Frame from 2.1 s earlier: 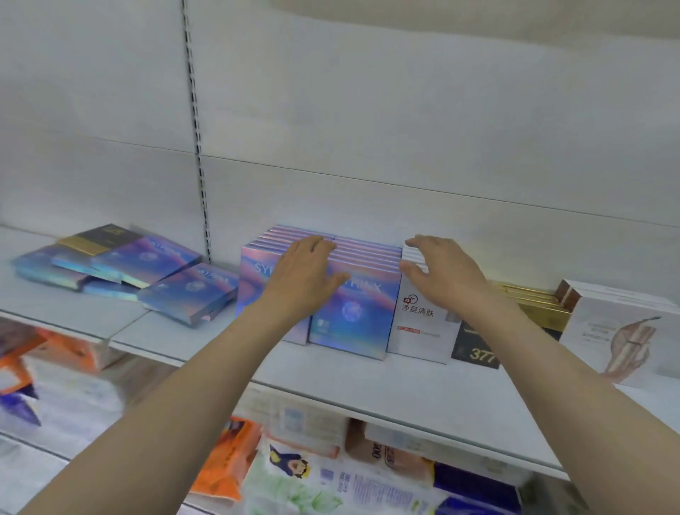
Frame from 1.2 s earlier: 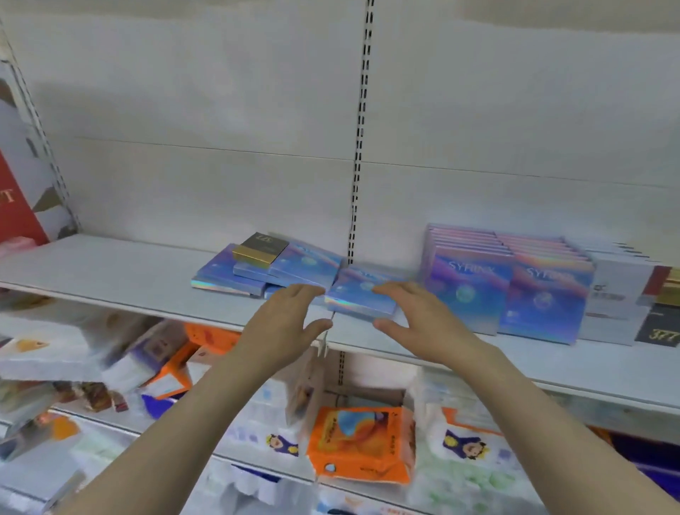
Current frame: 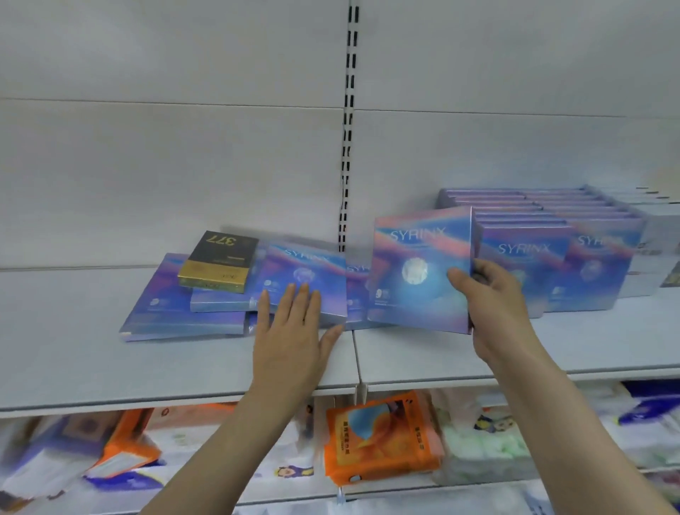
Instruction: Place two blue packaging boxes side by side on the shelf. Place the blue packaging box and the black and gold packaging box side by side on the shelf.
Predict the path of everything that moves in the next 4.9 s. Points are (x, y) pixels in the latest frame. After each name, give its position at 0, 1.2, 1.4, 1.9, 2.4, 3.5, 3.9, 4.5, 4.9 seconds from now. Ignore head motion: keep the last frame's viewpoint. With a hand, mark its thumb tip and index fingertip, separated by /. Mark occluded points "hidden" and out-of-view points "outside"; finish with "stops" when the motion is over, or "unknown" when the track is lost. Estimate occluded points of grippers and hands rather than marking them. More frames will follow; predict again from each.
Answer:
blue holographic SYRINX box: (421, 271) (500, 311) (555, 287) (619, 272) (595, 273) (605, 277) (599, 277) stops
blue holographic SYRINX box: (303, 278) (342, 296) (416, 287) (493, 287) (511, 293) (515, 280) (514, 281) (519, 291) (519, 291)
black and gold 377 box: (219, 260) (219, 260) (219, 260) (219, 260) (219, 260) (219, 260) (219, 260) (219, 260) (241, 272)
left hand: (335, 323)/(310, 300) (323, 313)/(301, 294) (398, 303)/(381, 285) (487, 306)/(464, 289) (507, 310)/(484, 294) (528, 290)/(486, 270) (513, 293)/(472, 267) (249, 287)/(219, 271) (249, 315)/(241, 293)
right hand: (450, 271)/(451, 264) (538, 318)/(552, 311) (596, 292)/(603, 282) (653, 272)/(656, 264) (597, 278)/(629, 250) (578, 280)/(593, 210) (577, 279)/(583, 216) (339, 287)/(340, 259) (251, 272)/(279, 256)

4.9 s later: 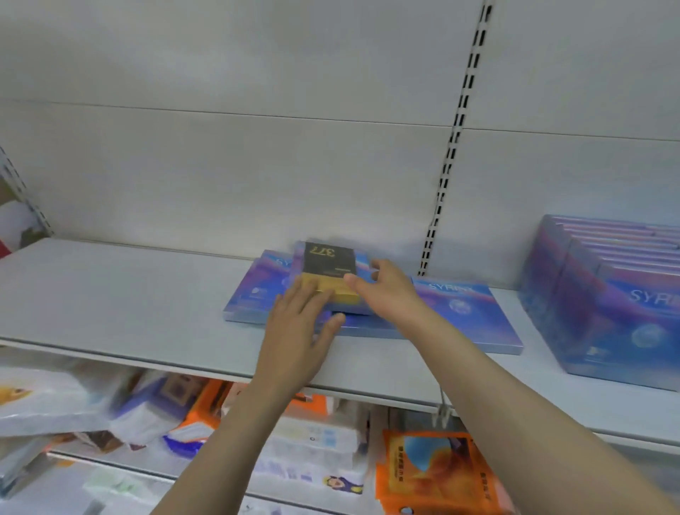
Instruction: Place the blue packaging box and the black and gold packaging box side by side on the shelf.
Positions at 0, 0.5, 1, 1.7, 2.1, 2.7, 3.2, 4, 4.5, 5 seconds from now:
black and gold 377 box: (329, 274) (399, 254) (399, 296) (654, 265) outside outside outside outside outside outside
blue holographic SYRINX box: (361, 268) (361, 268) (338, 278) (505, 267) outside outside outside outside outside outside
left hand: (341, 315)/(332, 293) (312, 281)/(285, 266) (331, 285)/(301, 278) (505, 302)/(481, 284) outside outside outside outside outside outside
right hand: (344, 275)/(367, 264) (406, 259)/(403, 267) (410, 287)/(404, 292) outside outside outside outside outside outside outside

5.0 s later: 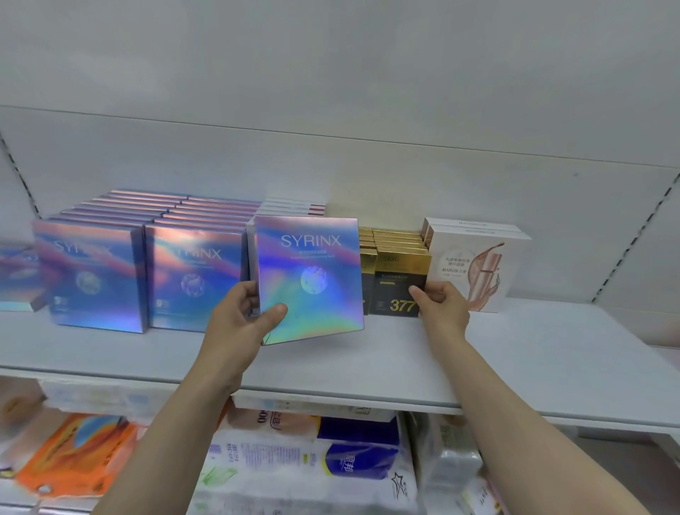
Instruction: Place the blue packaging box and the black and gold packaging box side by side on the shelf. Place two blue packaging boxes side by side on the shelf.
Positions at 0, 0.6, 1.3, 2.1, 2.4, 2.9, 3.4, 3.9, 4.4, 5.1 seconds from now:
blue holographic SYRINX box: (310, 278) (311, 275) (226, 271) (210, 288) (210, 287) (220, 289) stops
blue holographic SYRINX box: (19, 276) (19, 276) (19, 276) (19, 276) (19, 276) (19, 276) outside outside outside outside
left hand: (283, 304)/(272, 288) (281, 305)/(270, 288) (115, 264)/(92, 224) (129, 283)/(103, 225) (128, 284)/(104, 226) outside outside outside outside outside
right hand: (414, 285)/(424, 284) (420, 267)/(436, 262) (233, 261)/(239, 255) (176, 302)/(244, 253) (178, 303)/(246, 254) outside/(1, 221) outside/(12, 282) outside outside outside

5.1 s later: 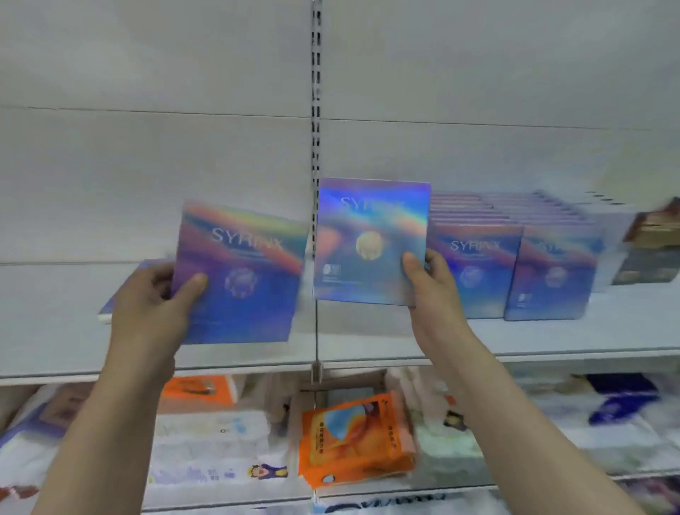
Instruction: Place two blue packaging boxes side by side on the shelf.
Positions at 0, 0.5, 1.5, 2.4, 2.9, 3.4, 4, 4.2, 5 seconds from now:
blue holographic SYRINX box: (372, 242) (464, 277) (486, 277) (472, 279) stops
blue holographic SYRINX box: (240, 276) (358, 263) (574, 258) (565, 279) (549, 292) stops
blue holographic SYRINX box: (249, 285) (249, 285) (249, 285) (249, 285) (249, 285) (265, 293) (256, 314) (262, 305) (290, 278)
blue holographic SYRINX box: (122, 297) (122, 297) (122, 297) (122, 297) (122, 297) (122, 297) (122, 297) (122, 297) (194, 343)
left hand: (203, 274)/(199, 266) (343, 265)/(333, 257) (512, 272)/(491, 235) (494, 289)/(488, 229) (371, 273)/(339, 243) (271, 320)/(251, 300) (246, 355)/(238, 334) (235, 342)/(237, 320) (205, 354)/(139, 335)
right hand: (403, 254)/(406, 251) (500, 282)/(500, 278) (613, 254)/(608, 241) (558, 279)/(598, 244) (465, 257)/(469, 226) (297, 298)/(308, 314) (268, 303)/(306, 294) (273, 299)/(279, 300) (311, 278)/(312, 272)

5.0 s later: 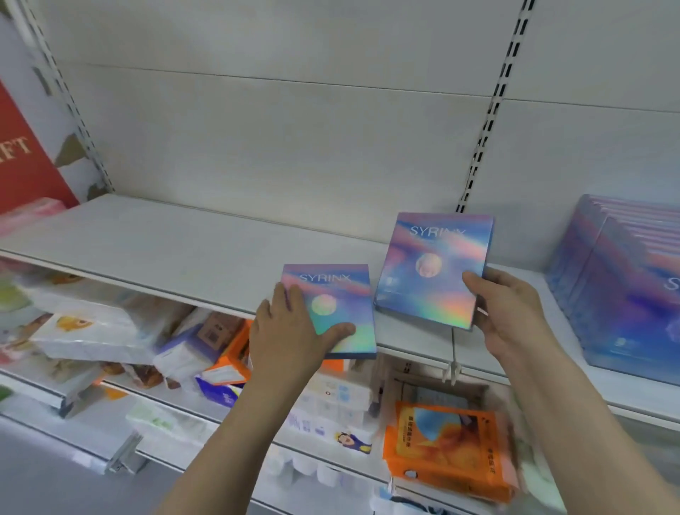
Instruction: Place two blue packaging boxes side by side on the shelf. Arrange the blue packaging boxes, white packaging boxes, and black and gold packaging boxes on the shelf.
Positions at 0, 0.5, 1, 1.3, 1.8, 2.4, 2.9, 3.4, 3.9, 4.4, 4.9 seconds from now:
blue holographic SYRINX box: (433, 269) (446, 277) (590, 285) (677, 326) outside outside outside outside outside outside outside
blue holographic SYRINX box: (328, 309) (335, 308) (426, 280) (530, 290) (601, 317) outside outside outside outside outside outside
left hand: (349, 324)/(292, 291) (349, 318)/(287, 296) (427, 282)/(397, 260) (540, 293)/(516, 273) (632, 325)/(599, 303) outside outside outside outside outside outside
right hand: (464, 275)/(464, 269) (480, 291)/(480, 281) (652, 299)/(654, 295) outside outside outside outside outside outside outside outside

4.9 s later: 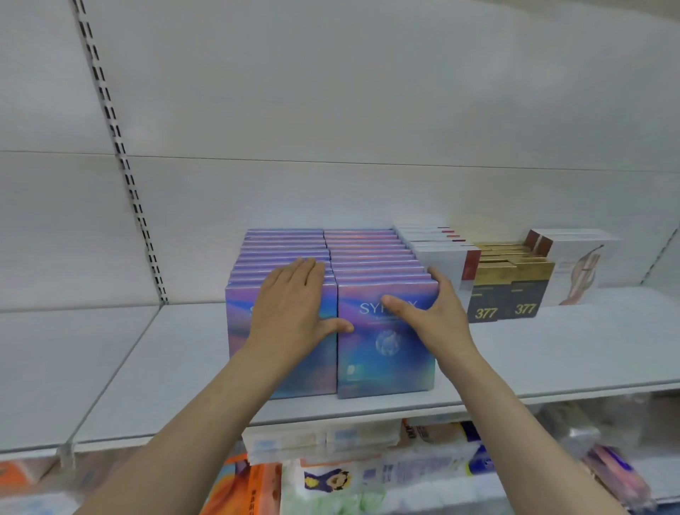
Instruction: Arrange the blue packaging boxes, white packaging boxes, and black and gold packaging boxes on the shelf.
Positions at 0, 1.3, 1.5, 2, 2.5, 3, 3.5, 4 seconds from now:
left hand: (354, 322)/(319, 255) (347, 337)/(325, 247) (349, 335)/(331, 248) (339, 332)/(318, 247) (335, 332)/(318, 255) (429, 256)/(407, 224) (448, 263)/(421, 234) (444, 265)/(420, 224)
right hand: (382, 298)/(420, 267) (371, 333)/(367, 254) (373, 336)/(367, 255) (375, 344)/(377, 261) (376, 340)/(379, 261) (466, 259)/(480, 222) (452, 264)/(449, 232) (461, 236)/(446, 232)

